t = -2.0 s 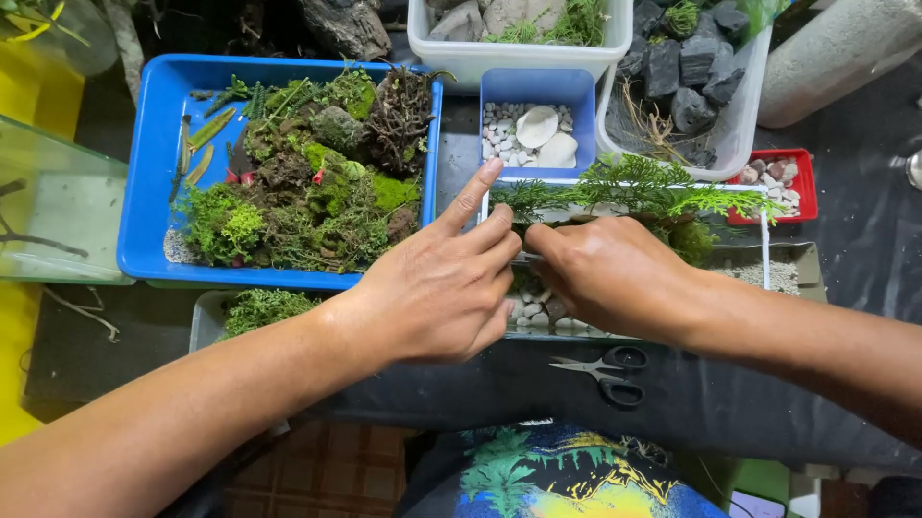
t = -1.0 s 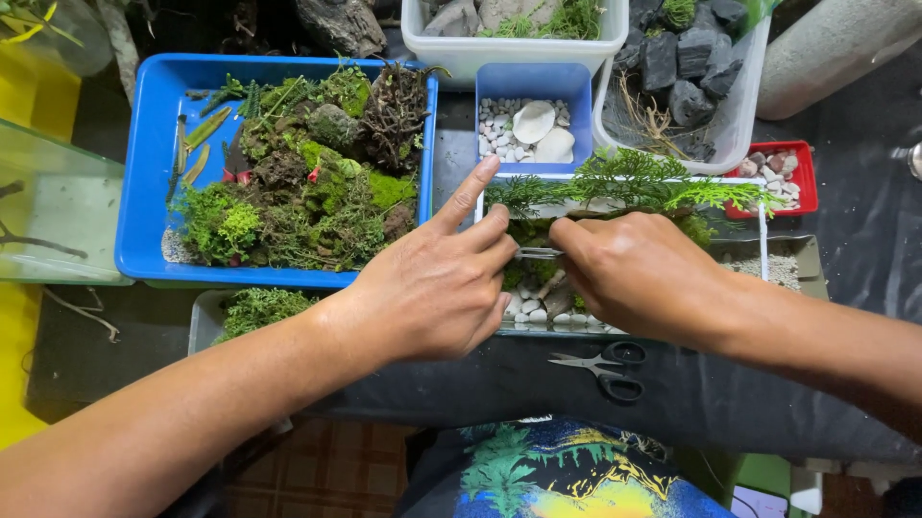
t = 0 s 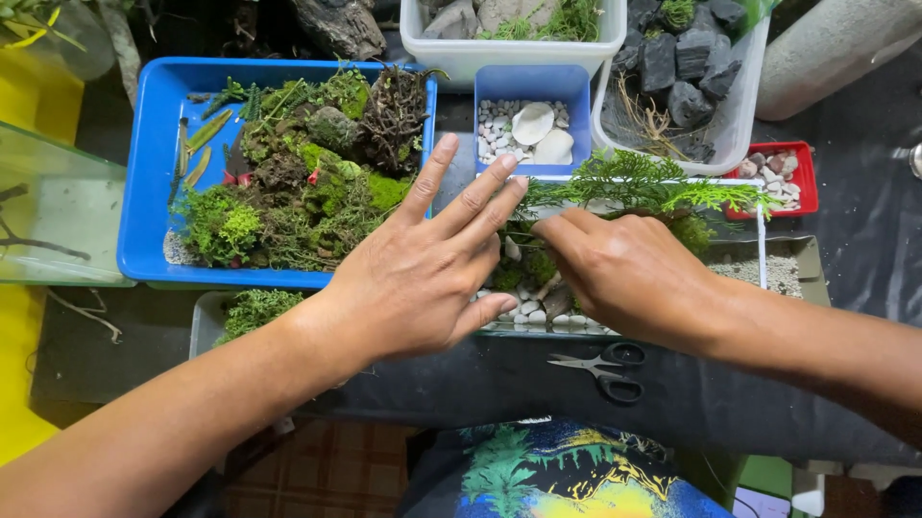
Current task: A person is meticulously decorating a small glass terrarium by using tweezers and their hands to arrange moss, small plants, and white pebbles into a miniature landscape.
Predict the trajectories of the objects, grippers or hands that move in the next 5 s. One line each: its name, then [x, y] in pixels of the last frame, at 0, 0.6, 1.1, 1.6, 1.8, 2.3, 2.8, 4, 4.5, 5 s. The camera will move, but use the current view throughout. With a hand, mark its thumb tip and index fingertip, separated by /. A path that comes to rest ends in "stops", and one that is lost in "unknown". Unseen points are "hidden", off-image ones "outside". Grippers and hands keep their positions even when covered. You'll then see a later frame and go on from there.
metal tweezers: [539, 242] [629, 263] [661, 273] [657, 268] [654, 267] [651, 267] [610, 277] hidden hidden hidden
left hand: [521, 307]/[491, 231] [516, 302]/[495, 247] [542, 294]/[505, 309] [508, 290]/[508, 302] [484, 290]/[496, 312] [486, 271]/[488, 299] [487, 268]/[490, 300] [513, 282]/[504, 283] stops
right hand: [561, 259]/[558, 246] [656, 287]/[639, 256] [690, 297]/[670, 267] [677, 289]/[664, 261] [672, 287]/[659, 259] [671, 289]/[657, 261] [643, 295]/[604, 267] [556, 298]/[553, 300] [558, 299]/[549, 308] [552, 286]/[558, 300]

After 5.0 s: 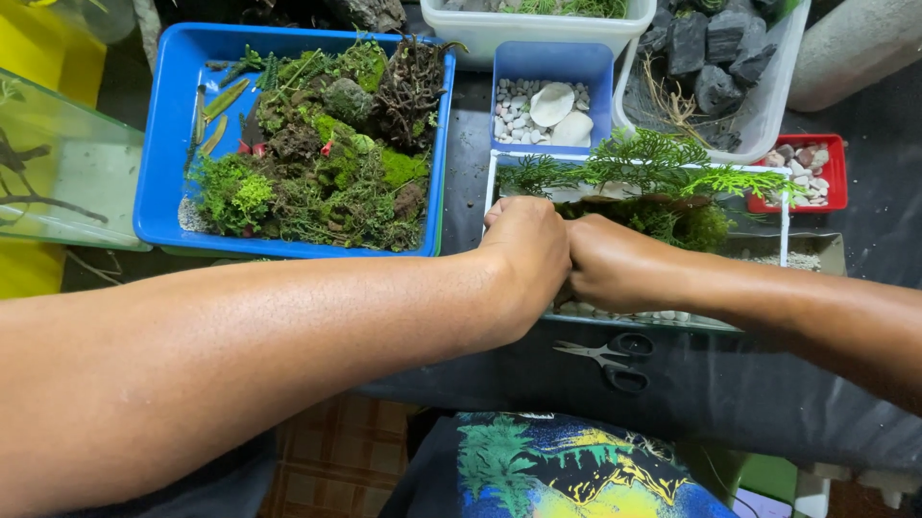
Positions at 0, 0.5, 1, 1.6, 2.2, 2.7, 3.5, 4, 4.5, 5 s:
metal tweezers: hidden hidden hidden [531, 249] [528, 247] [531, 249] [542, 238] [558, 248] [637, 275] [702, 294]
left hand: [525, 273]/[511, 269] [522, 269]/[514, 267] [525, 245]/[516, 272] [457, 267]/[479, 253] [458, 263]/[480, 256] [459, 257]/[482, 250] [459, 258]/[485, 251] [464, 259]/[482, 246] [471, 236]/[484, 222] [491, 194]/[505, 182]
right hand: [561, 271]/[566, 285] [561, 265]/[571, 292] [547, 258]/[559, 271] [547, 249]/[558, 255] [542, 248]/[545, 251] [550, 245]/[548, 248] [562, 244]/[559, 238] [573, 258]/[589, 252] [654, 287]/[650, 276] [724, 304]/[714, 289]

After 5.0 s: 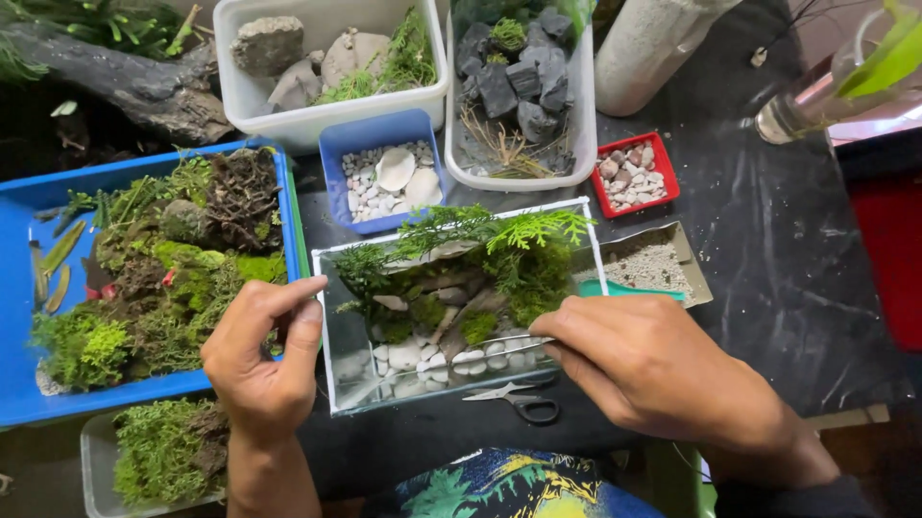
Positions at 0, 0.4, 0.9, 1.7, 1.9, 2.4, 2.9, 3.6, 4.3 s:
metal tweezers: [530, 342] [662, 277] [710, 158] [656, 191] [655, 196] [650, 197] [648, 197] [659, 165] [429, 328]
left hand: [313, 300]/[324, 285] [323, 302]/[330, 284] [309, 328]/[320, 312] [381, 350]/[381, 376] [377, 341]/[382, 368] [373, 333]/[387, 358] [383, 336]/[385, 347] [320, 331]/[342, 321] [319, 365]/[335, 352]
right hand: [551, 347]/[539, 335] [686, 289]/[661, 262] [747, 182]/[732, 165] [689, 203]/[681, 182] [682, 204]/[677, 184] [674, 200]/[667, 187] [671, 200]/[665, 186] [695, 183]/[693, 158] [451, 337]/[463, 346]

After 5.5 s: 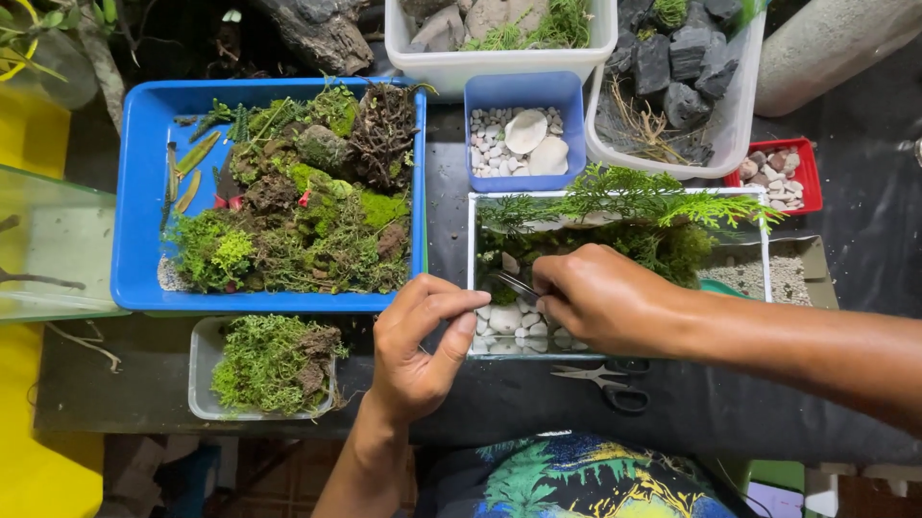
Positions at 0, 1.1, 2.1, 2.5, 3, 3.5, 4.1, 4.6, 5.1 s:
metal tweezers: [524, 289] [518, 278] [530, 285] [521, 287] [519, 295] [518, 296] [518, 298] [502, 308] [544, 276]
left hand: [471, 312]/[491, 297] [470, 313]/[490, 295] [469, 313]/[490, 294] [469, 314]/[491, 294] [468, 314]/[489, 293] [484, 365]/[488, 311] [470, 371]/[489, 318] [464, 370]/[488, 325] [465, 316]/[474, 292]
right hand: [544, 297]/[546, 305] [557, 281]/[545, 279] [559, 296]/[559, 288] [546, 301]/[554, 301] [551, 301]/[556, 303] [553, 305]/[555, 305] [558, 293]/[571, 296] [533, 302]/[548, 310] [580, 273]/[600, 286]

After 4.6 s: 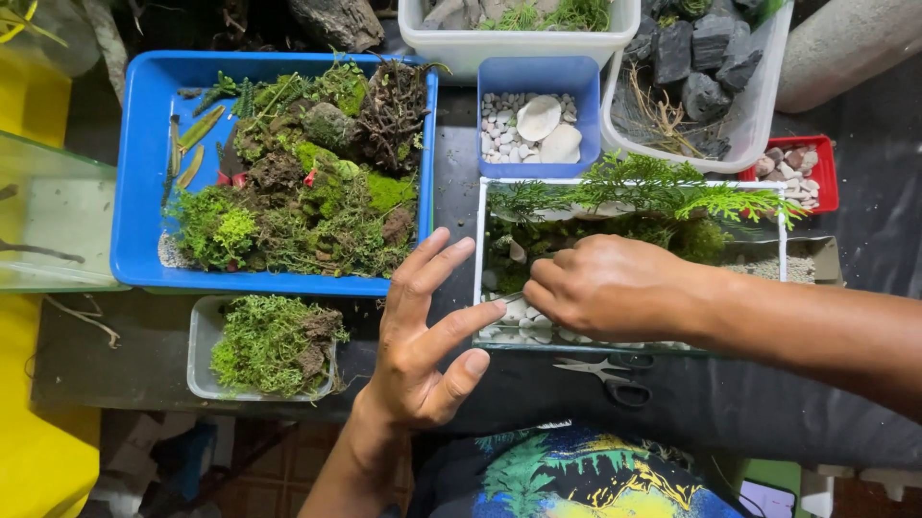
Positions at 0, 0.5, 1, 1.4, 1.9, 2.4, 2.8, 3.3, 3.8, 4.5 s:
metal tweezers: [513, 296] [560, 265] [544, 268] [545, 270] [566, 267] [517, 273] [515, 276] [511, 280] [523, 275] [607, 267]
tiny green plant sprig: hidden [503, 268] [498, 269] [498, 269] [502, 268] hidden hidden hidden hidden [492, 228]
left hand: [478, 356]/[502, 312] [481, 302]/[491, 277] [493, 284]/[493, 272] [499, 272]/[496, 260] [499, 271]/[489, 277] [496, 270]/[483, 278] [494, 273]/[481, 278] [490, 275]/[478, 280] [494, 268]/[480, 279] [486, 228]/[476, 228]
right hand: [545, 292]/[560, 301] [597, 263]/[618, 277] [587, 270]/[602, 280] [594, 271]/[603, 282] [600, 271]/[620, 277] [557, 279]/[561, 288] [542, 284]/[549, 292] [543, 292]/[551, 298] [572, 283]/[572, 289] [633, 293]/[634, 271]

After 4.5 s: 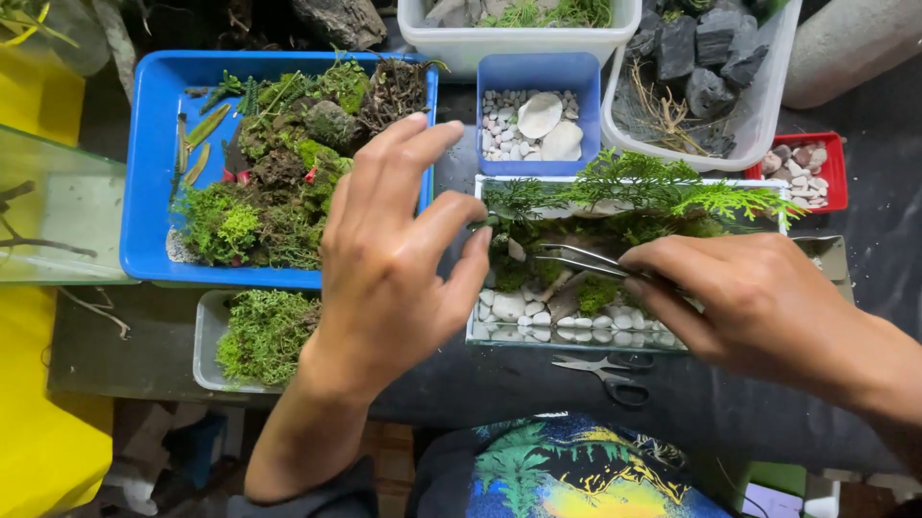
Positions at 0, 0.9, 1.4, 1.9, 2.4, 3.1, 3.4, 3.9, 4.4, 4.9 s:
metal tweezers: [605, 263] [600, 254] [548, 247] [611, 262] [616, 259] [662, 262] [722, 273] [765, 289] [852, 294] [837, 291]
tiny green plant sprig: [486, 223] hidden hidden hidden hidden hidden hidden hidden hidden [494, 243]
left hand: [479, 223]/[469, 223] [481, 234]/[477, 239] [498, 257]/[485, 248] [492, 251]/[479, 251] [498, 242]/[495, 234] [500, 237]/[508, 229] [516, 242]/[516, 231] [544, 260]/[534, 270] [562, 277]/[542, 275] [524, 312]/[524, 278]
right hand: [631, 290]/[632, 268] [614, 281]/[608, 248] [589, 271]/[563, 249] [642, 288]/[623, 265] [642, 284]/[628, 257] [690, 284]/[683, 254] [769, 286]/[771, 258] [814, 305]/[829, 280] [862, 351]/[874, 294] [838, 307]/[842, 293]

